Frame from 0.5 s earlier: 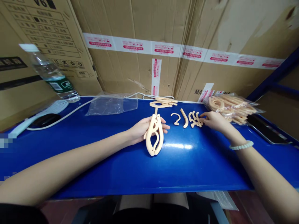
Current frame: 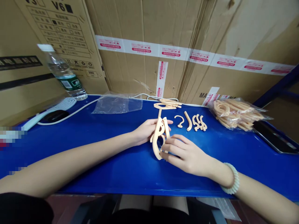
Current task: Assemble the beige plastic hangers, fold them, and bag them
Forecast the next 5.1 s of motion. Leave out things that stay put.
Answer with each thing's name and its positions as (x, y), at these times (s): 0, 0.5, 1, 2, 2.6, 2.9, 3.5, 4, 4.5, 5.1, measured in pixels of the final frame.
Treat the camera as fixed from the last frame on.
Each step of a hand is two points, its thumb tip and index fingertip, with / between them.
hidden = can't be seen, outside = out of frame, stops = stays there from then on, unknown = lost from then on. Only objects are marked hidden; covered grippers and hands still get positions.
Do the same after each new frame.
beige folding hanger body: (159, 139) (165, 135) (161, 130) (163, 131) (163, 131) (163, 132) (165, 129) (164, 127) (167, 126) (169, 134)
curved beige hanger link: (167, 132) (183, 124) (199, 130) (190, 119) stops
beige hanger arm: hidden hidden hidden hidden hidden hidden hidden hidden (188, 126) (190, 148)
beige hanger hook: hidden hidden hidden hidden hidden hidden hidden (176, 144) (168, 138) hidden
left hand: (166, 124)/(170, 122) (169, 128)/(168, 135) (166, 122)/(162, 131) (168, 123)/(164, 131) (167, 123)/(164, 132) (167, 123)/(164, 131) (168, 127)/(169, 126) (166, 125)/(169, 122) (165, 128)/(170, 125) (169, 135)/(162, 139)
right hand: (167, 156)/(161, 155) (173, 144)/(170, 146) (180, 140)/(178, 146) (185, 128)/(182, 128) (198, 129)/(196, 120) (197, 131)/(195, 127) (180, 137)/(170, 129) (183, 141)/(174, 133) (185, 125)/(182, 122) (175, 136)/(175, 144)

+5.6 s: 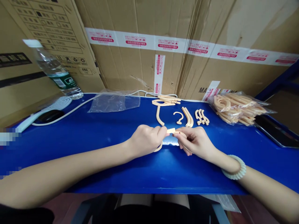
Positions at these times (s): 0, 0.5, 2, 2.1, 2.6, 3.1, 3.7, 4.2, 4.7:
beige folding hanger body: (166, 133) (156, 133) (159, 129) (162, 127) (156, 130) (149, 116) (157, 115) (157, 112) (157, 112)
beige hanger arm: (184, 141) (188, 122) (194, 115) (194, 115) (194, 115) hidden hidden (194, 115) (194, 115)
beige hanger hook: hidden (157, 141) (183, 122) (184, 121) (183, 126) (179, 126) (180, 114) stops
left hand: (169, 133)/(159, 139) (163, 124)/(163, 131) (157, 117)/(150, 107) (160, 122)/(156, 109) (168, 138)/(166, 142) (162, 127)/(163, 129) (159, 125)/(164, 122) (159, 127)/(165, 127) (160, 128)/(164, 127)
right hand: (174, 135)/(178, 145) (185, 121)/(183, 126) (171, 141)/(171, 136) (172, 140)/(172, 136) (169, 145)/(174, 143) (177, 131)/(173, 128) (177, 121)/(174, 120) (200, 123)/(195, 113) (200, 122)/(198, 120)

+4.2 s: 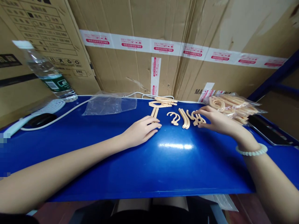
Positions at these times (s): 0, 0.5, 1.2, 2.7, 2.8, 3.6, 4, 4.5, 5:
beige hanger hook: (177, 118) (177, 118) (170, 116) stops
right hand: (197, 124)/(191, 114) (196, 123)/(194, 121) (175, 127)/(169, 122) (195, 115)/(194, 113) (197, 113)/(196, 112) (195, 114)/(193, 114) (177, 104)/(175, 100) (170, 103)/(170, 99) (170, 100)/(169, 93)

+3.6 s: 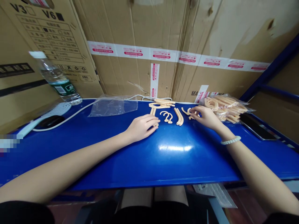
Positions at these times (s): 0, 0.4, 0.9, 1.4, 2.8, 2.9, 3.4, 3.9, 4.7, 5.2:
beige folding hanger body: (164, 101) (164, 101) (163, 101) (165, 96) (153, 115) (152, 115) (164, 126) (155, 141) (151, 142) (155, 136)
beige hanger arm: hidden hidden hidden hidden (174, 124) (173, 124) (185, 116) (183, 126) (190, 139) (196, 113)
left hand: (157, 126)/(160, 122) (156, 125)/(159, 125) (156, 125)/(159, 125) (155, 125)/(160, 126) (152, 115)/(149, 119) (150, 113)/(148, 120) (165, 130)/(159, 137) (166, 134)/(168, 139) (166, 133)/(163, 143) (165, 125)/(165, 130)
right hand: (191, 114)/(189, 113) (175, 104)/(172, 101) (168, 104)/(168, 100) (168, 101)/(167, 95) (178, 121)/(180, 121) (177, 120)/(179, 122) (175, 126)/(175, 124) (172, 131)/(170, 133) (177, 133)/(171, 136) (196, 111)/(194, 108)

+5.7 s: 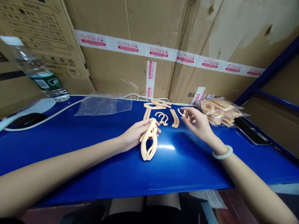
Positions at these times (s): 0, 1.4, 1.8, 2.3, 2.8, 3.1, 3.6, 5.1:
beige folding hanger body: (149, 141) (149, 128) (148, 127) (147, 126) (146, 125) (151, 126) (153, 127) (154, 133)
curved beige hanger link: hidden (178, 126) (189, 114) (179, 117) stops
left hand: (156, 123)/(159, 126) (154, 123)/(150, 133) (150, 120)/(147, 131) (149, 120)/(147, 129) (149, 122)/(146, 124) (153, 125)/(153, 127) (155, 126)/(157, 122) (155, 133)/(157, 130)
right hand: (183, 118)/(180, 112) (162, 140)/(162, 144) (179, 121)/(174, 120) (184, 123)/(176, 122) (184, 124)/(177, 125) (171, 137)/(158, 131) (166, 140)/(157, 137) (164, 134)/(161, 138)

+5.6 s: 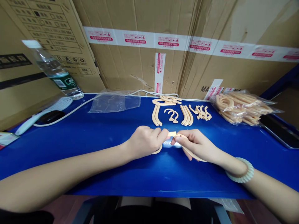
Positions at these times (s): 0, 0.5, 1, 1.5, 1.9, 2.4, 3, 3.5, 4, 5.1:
beige folding hanger body: (164, 135) (160, 142) (152, 136) (151, 137) (150, 135) (154, 127) (153, 128) (156, 124) (150, 134) (148, 119)
beige hanger arm: (190, 149) (182, 141) (191, 142) (205, 108) (197, 112) (195, 112) (192, 110) stops
beige hanger hook: (158, 152) (158, 157) (158, 150) (159, 143) (158, 139) (164, 126) (166, 120) (185, 119) (177, 128) (173, 127)
left hand: (166, 135)/(160, 137) (168, 135)/(160, 139) (164, 120)/(165, 129) (163, 121)/(163, 127) (158, 118)/(159, 123) (154, 112)/(154, 112) (154, 117)/(149, 117) (154, 122)/(149, 108) (163, 141)/(162, 143) (156, 128)/(160, 129)
right hand: (174, 136)/(175, 147) (174, 140)/(180, 149) (181, 126)/(175, 135) (205, 109)/(198, 110) (207, 115)/(198, 112) (191, 118)/(182, 107) (166, 137)/(161, 132) (171, 133)/(170, 129) (165, 146)/(167, 143) (169, 137)/(167, 133)

